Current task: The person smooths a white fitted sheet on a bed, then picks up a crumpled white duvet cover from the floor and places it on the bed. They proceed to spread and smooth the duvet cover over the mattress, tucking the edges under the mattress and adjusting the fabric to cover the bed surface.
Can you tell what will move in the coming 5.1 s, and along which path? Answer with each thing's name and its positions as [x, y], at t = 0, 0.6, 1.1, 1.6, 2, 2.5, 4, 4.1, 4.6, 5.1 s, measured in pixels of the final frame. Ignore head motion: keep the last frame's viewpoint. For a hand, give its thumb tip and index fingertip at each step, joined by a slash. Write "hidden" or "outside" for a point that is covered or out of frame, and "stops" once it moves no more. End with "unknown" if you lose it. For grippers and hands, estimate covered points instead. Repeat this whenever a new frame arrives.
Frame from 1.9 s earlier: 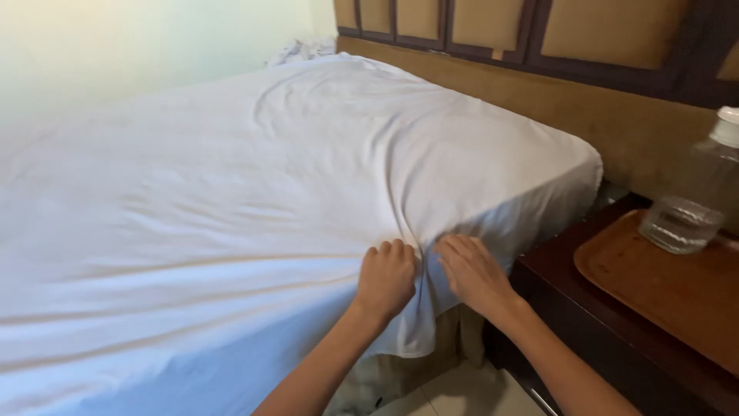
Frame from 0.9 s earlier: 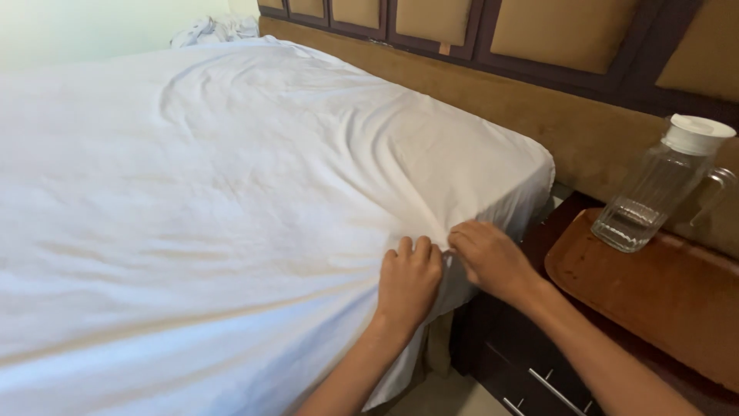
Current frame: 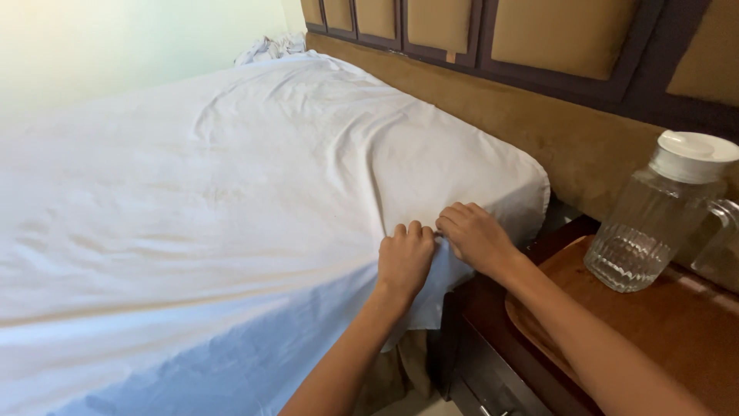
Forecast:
white fitted sheet: [196, 196] [228, 187] [258, 178] [269, 173] [280, 174] [296, 172] [289, 173] [285, 165] [220, 220] [220, 220]
left hand: [426, 242]/[422, 242] [447, 233]/[445, 232] [490, 222]/[483, 199] [498, 210]/[489, 195] [518, 213]/[513, 200] [537, 211]/[531, 194] [476, 177]/[468, 166] [459, 171]/[448, 160] [474, 167]/[460, 143] [512, 102]/[504, 62]
right hand: [447, 235]/[441, 229] [485, 222]/[479, 216] [498, 200]/[499, 196] [528, 196]/[525, 185] [542, 197]/[539, 189] [546, 195]/[547, 192] [479, 171]/[481, 156] [460, 163]/[459, 155] [468, 152]/[485, 140] [511, 80]/[521, 50]

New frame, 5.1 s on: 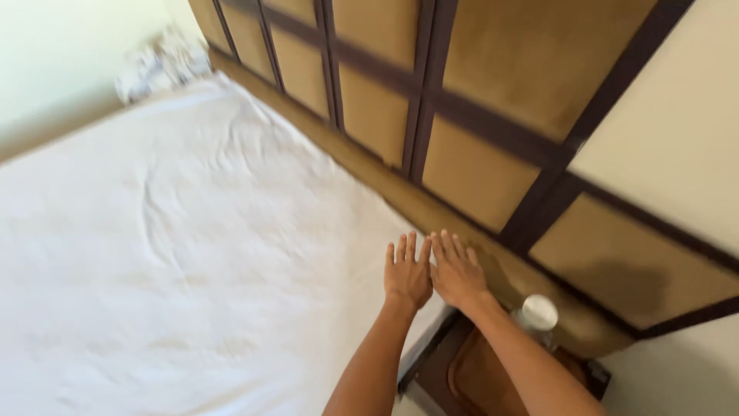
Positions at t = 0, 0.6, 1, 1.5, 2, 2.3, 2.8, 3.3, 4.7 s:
left hand: [430, 274]/[426, 239] [523, 306]/[508, 215] outside/[610, 317] outside unknown
right hand: [428, 265]/[436, 234] [533, 296]/[547, 220] outside/[672, 331] outside outside unknown

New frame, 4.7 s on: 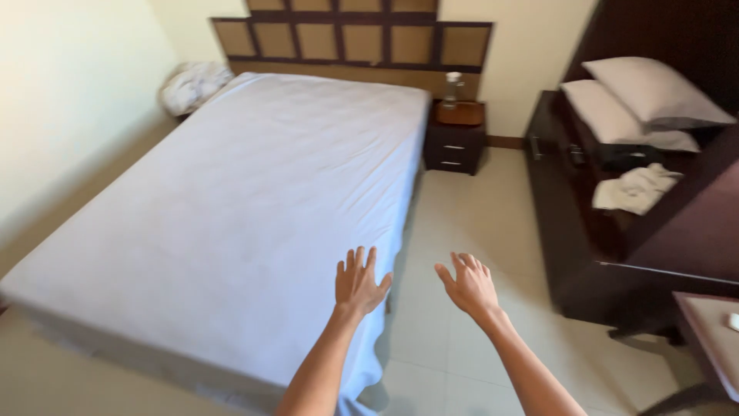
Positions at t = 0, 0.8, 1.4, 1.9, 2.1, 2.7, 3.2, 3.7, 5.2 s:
left hand: [389, 280]/[372, 251] [242, 281]/[227, 259] [159, 231]/[155, 210] [158, 229]/[167, 207] [147, 231]/[160, 210] [102, 271]/[124, 246] [53, 262]/[79, 240] outside/[21, 211] outside
right hand: [438, 267]/[455, 253] [278, 269]/[301, 252] [199, 230]/[225, 221] [168, 234]/[199, 227] [156, 240]/[190, 236] [105, 289]/[138, 289] [42, 278]/[81, 279] outside/[27, 248] outside

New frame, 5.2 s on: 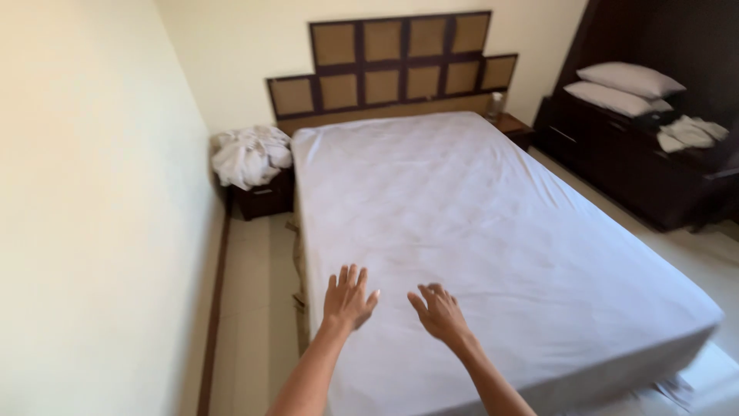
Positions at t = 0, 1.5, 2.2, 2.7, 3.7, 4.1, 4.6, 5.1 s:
left hand: [377, 292]/[362, 269] [197, 227]/[187, 213] [223, 163]/[214, 155] [222, 144]/[214, 138] [231, 143]/[225, 135] [235, 143]/[233, 133] [242, 158]/[244, 142] [241, 160]/[245, 153]
right hand: [412, 297]/[421, 286] [240, 213]/[255, 208] [246, 157]/[259, 154] [257, 135]/[266, 134] [258, 142]/[267, 136] [251, 142]/[259, 132] [255, 158]/[255, 141] [257, 161]/[254, 152]

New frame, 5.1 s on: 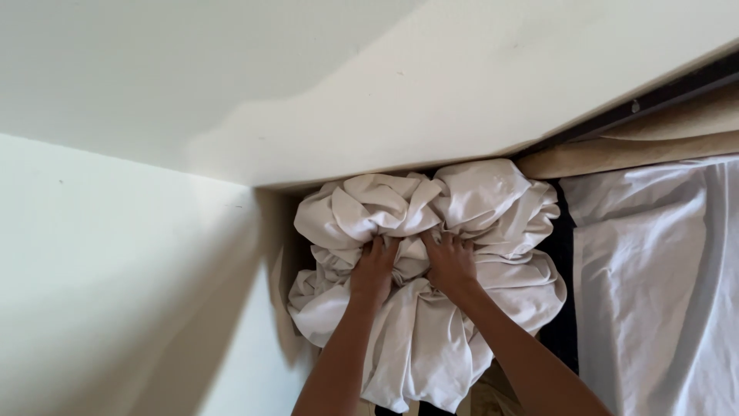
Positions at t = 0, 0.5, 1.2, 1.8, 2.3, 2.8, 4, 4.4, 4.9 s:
crumpled white duvet cover: [423, 275] [425, 289] [482, 326] outside hidden hidden hidden hidden hidden
left hand: [385, 261]/[397, 231] [403, 277]/[410, 265] [461, 322]/[472, 304] outside unknown
right hand: [434, 270]/[425, 224] [447, 297]/[446, 262] [533, 361]/[547, 319] outside unknown

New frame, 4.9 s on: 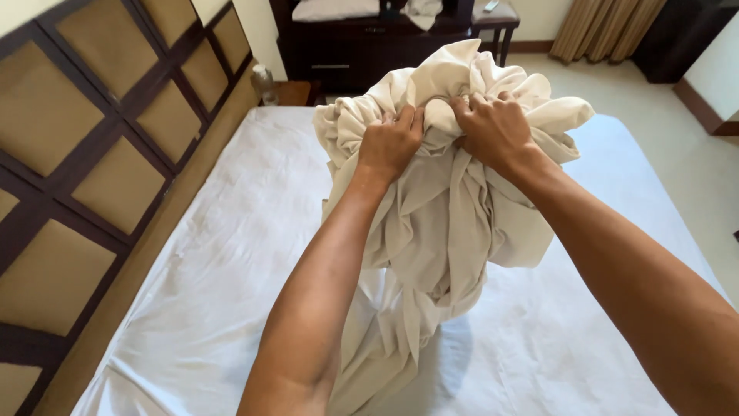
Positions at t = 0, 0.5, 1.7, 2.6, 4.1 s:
white fitted sheet: [514, 295] [514, 295] [514, 295] [514, 295] [152, 354]
crumpled white duvet cover: [436, 208] [415, 222] [442, 268] stops
left hand: [409, 126]/[416, 110] [391, 171]/[397, 117] [279, 310]/[270, 272] outside/[145, 385] outside/[96, 413]
right hand: [460, 140]/[458, 102] [440, 148]/[442, 119] [340, 283]/[345, 261] [171, 405]/[180, 374] outside

